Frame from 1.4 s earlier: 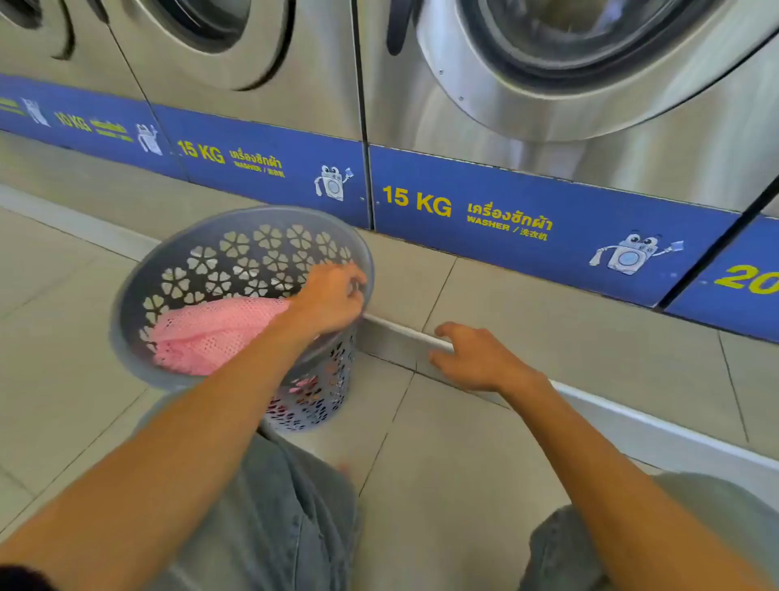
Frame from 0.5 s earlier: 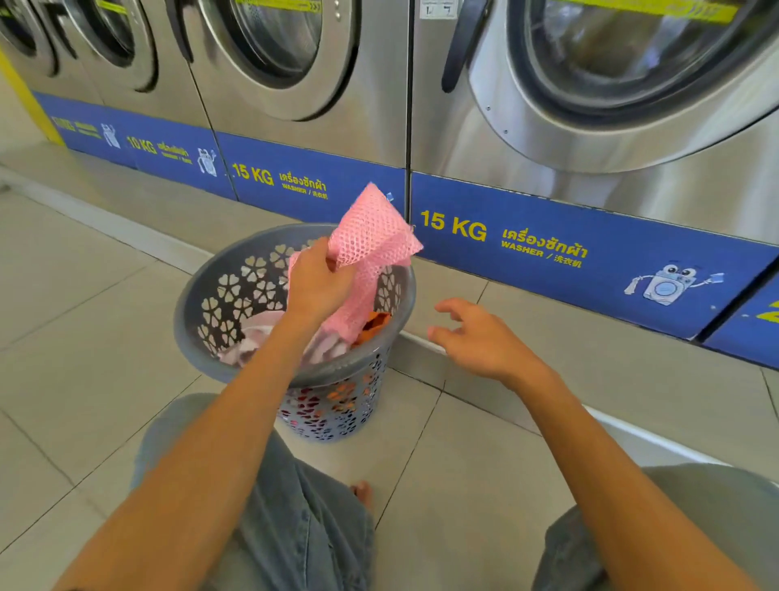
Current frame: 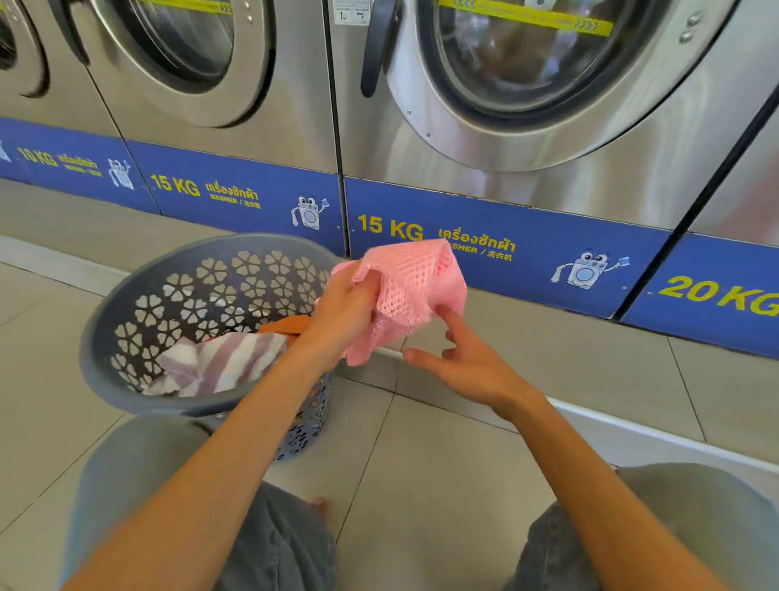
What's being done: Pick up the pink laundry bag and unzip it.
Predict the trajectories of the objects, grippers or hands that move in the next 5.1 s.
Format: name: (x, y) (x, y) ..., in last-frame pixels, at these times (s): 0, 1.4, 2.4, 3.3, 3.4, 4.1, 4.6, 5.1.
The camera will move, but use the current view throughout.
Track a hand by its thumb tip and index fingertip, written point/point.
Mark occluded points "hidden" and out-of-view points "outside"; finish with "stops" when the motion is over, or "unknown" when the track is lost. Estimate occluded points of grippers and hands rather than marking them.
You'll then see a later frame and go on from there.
pink mesh laundry bag: (404, 290) (442, 335) (469, 388) (458, 381) (452, 380) (445, 378) (421, 370) (426, 399)
left hand: (375, 267)/(395, 271) (431, 350)/(441, 331) (452, 384)/(463, 339) (452, 347)/(425, 329) (448, 360)/(419, 331) (421, 342)/(426, 333) (413, 310)/(415, 311) (414, 314)/(410, 323)
right hand: (403, 350)/(428, 298) (445, 334)/(444, 352) (485, 304)/(478, 342) (469, 332)/(461, 344) (475, 325)/(465, 338) (519, 310)/(507, 314) (492, 349)/(481, 336) (443, 341)/(445, 356)

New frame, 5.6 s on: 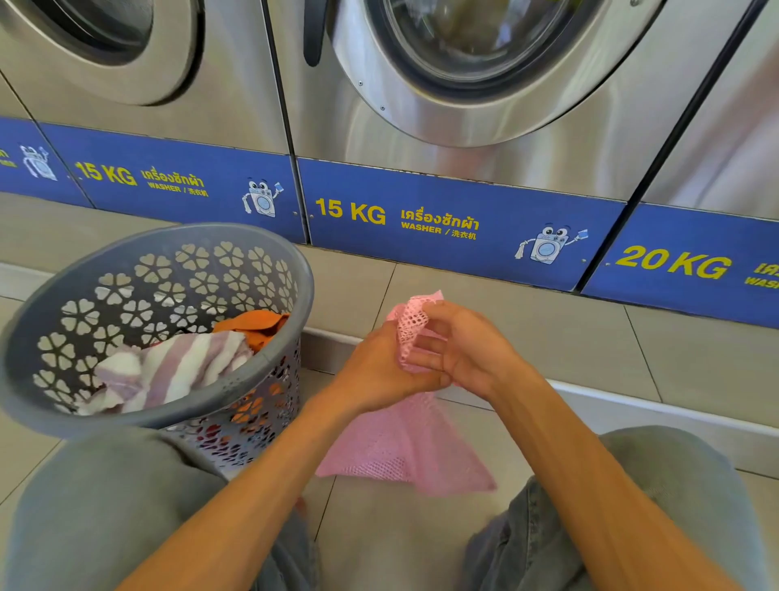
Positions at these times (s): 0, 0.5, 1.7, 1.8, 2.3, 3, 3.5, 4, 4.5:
pink mesh laundry bag: (405, 426) (394, 397) (432, 365) (432, 366) (415, 397) (384, 404) (380, 410) (383, 410) (388, 408)
left hand: (451, 381)/(439, 339) (414, 315)/(412, 337) (400, 375)/(401, 366) (396, 402)/(404, 381) (386, 362)/(392, 366) (373, 348)/(377, 340) (395, 372)/(389, 352) (379, 364)/(377, 355) (385, 337)/(380, 332)
right hand: (418, 312)/(405, 310) (431, 299)/(416, 301) (472, 282)/(468, 292) (480, 279)/(476, 288) (435, 343)/(442, 324) (402, 371)/(407, 345) (393, 369)/(398, 363) (417, 363)/(408, 365) (395, 370)/(411, 359)

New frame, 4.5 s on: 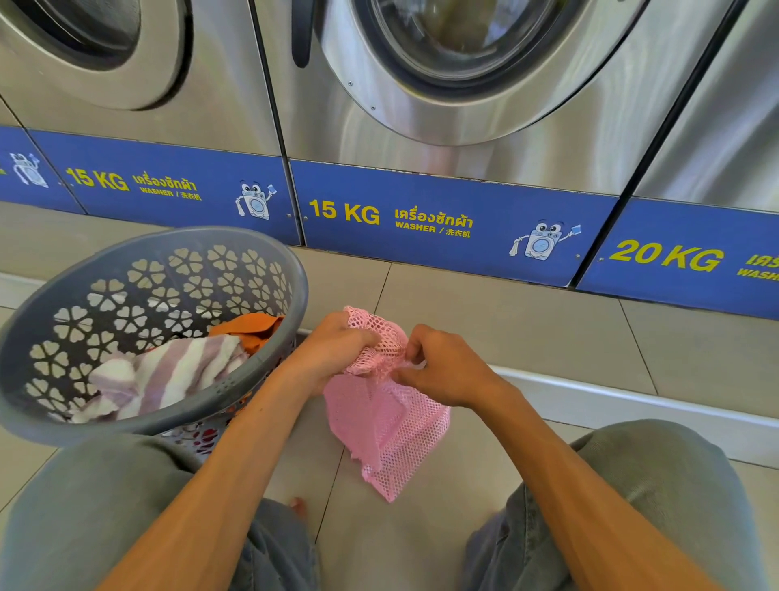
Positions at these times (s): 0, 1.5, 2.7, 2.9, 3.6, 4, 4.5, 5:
pink mesh laundry bag: (385, 408) (410, 380) (384, 385) (379, 373) (412, 431) (400, 425) (398, 421) (403, 428)
left hand: (379, 337)/(375, 333) (343, 292)/(342, 297) (326, 278)/(331, 271) (314, 274)/(318, 268) (415, 372)/(403, 334) (379, 344)/(390, 341) (405, 340)/(408, 339) (408, 358)/(417, 336)
right hand: (391, 370)/(406, 359) (487, 306)/(488, 325) (491, 323)/(496, 334) (497, 335)/(506, 345) (427, 339)/(423, 359) (442, 334)/(450, 356) (432, 332)/(434, 312) (425, 352)/(420, 357)

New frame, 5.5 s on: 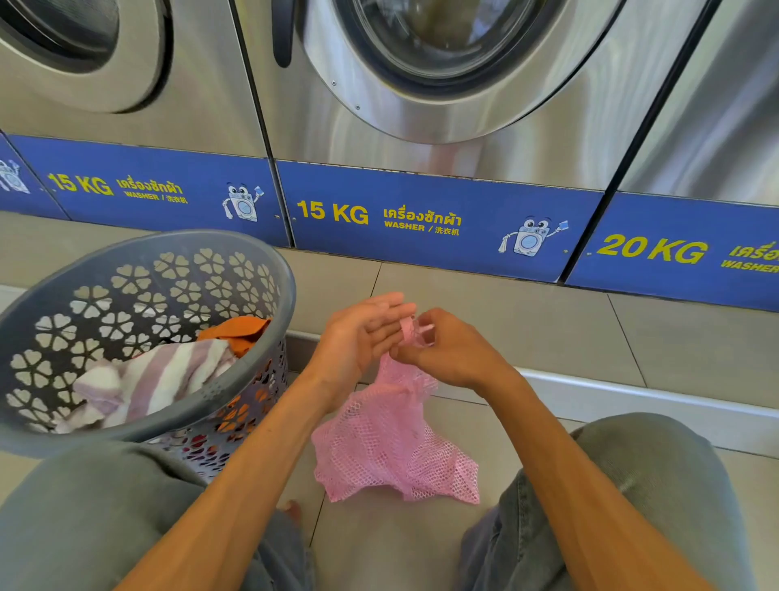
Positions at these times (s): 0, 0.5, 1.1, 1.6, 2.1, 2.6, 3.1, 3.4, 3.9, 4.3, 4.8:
pink mesh laundry bag: (392, 429) (395, 417) (383, 447) (391, 430) (397, 424) (358, 431) (417, 415) (411, 429) (398, 411) (372, 419) (361, 424)
left hand: (385, 309)/(403, 300) (399, 370)/(398, 349) (368, 313)/(371, 323) (400, 388)/(401, 358) (373, 323)/(368, 327) (376, 320)/(363, 310) (405, 404)/(406, 342) (362, 322)/(359, 326) (359, 327)/(346, 308) (359, 362)/(357, 314) (342, 323)/(352, 316)
right hand: (393, 351)/(411, 332) (416, 315)/(410, 319) (367, 389)/(362, 355) (414, 315)/(401, 325) (406, 355)/(408, 329) (402, 328)/(410, 354) (411, 328)/(396, 340) (392, 344)/(415, 331) (388, 344)/(381, 355) (361, 339)/(360, 347) (360, 357)/(371, 297)

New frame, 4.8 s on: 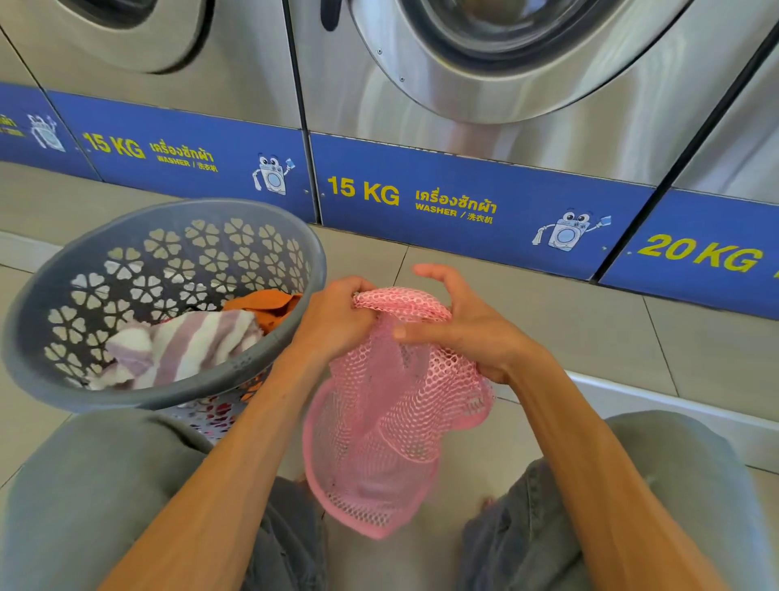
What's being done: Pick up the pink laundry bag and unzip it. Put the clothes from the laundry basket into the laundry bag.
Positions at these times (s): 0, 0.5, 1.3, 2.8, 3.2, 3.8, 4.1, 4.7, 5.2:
pink mesh laundry bag: (389, 408) (383, 396) (384, 388) (435, 406) (413, 384) (416, 395) (417, 390) (391, 375) (397, 396)
white and purple striped cloth: (180, 347) (180, 347) (180, 347) hidden (384, 349) (389, 398) (393, 401) (365, 398) (380, 428)
left hand: (374, 304)/(385, 298) (387, 305)/(368, 287) (338, 293)/(337, 279) unknown
right hand: (395, 341)/(408, 280) (416, 327)/(414, 348) (382, 288)/(374, 316) (344, 313)/(338, 347) (457, 248)/(420, 275) (452, 275)/(431, 294) (438, 305)/(425, 331) (408, 330)/(403, 352) (421, 334)/(410, 320)

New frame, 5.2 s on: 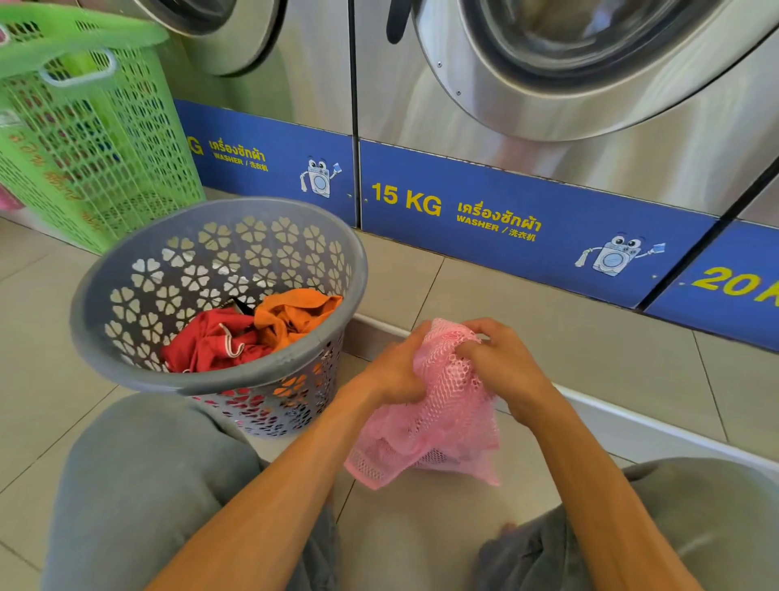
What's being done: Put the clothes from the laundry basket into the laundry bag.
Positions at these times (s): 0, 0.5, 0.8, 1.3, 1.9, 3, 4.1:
pink mesh laundry bag: (428, 408) (434, 435) (425, 457) (441, 416) (427, 423) (411, 395) (413, 416)
white and purple striped cloth: (414, 439) (419, 472) (430, 489) (399, 436) (396, 437) (364, 401) (384, 418)
orange garment: (292, 316) (292, 316) (292, 316) (292, 316) (292, 316) (298, 315) (339, 250)
left hand: (422, 393)/(435, 327) (419, 323)/(426, 323) (438, 328)/(438, 325) (428, 322)/(433, 324) (426, 332)/(436, 320) (312, 341)/(329, 295) (309, 220)/(303, 222)
right hand: (460, 348)/(449, 333) (451, 380)/(447, 363) (412, 397)/(404, 363) (466, 344)/(464, 355) (452, 345)/(443, 360) (449, 300)/(424, 315) (424, 321)/(413, 324)

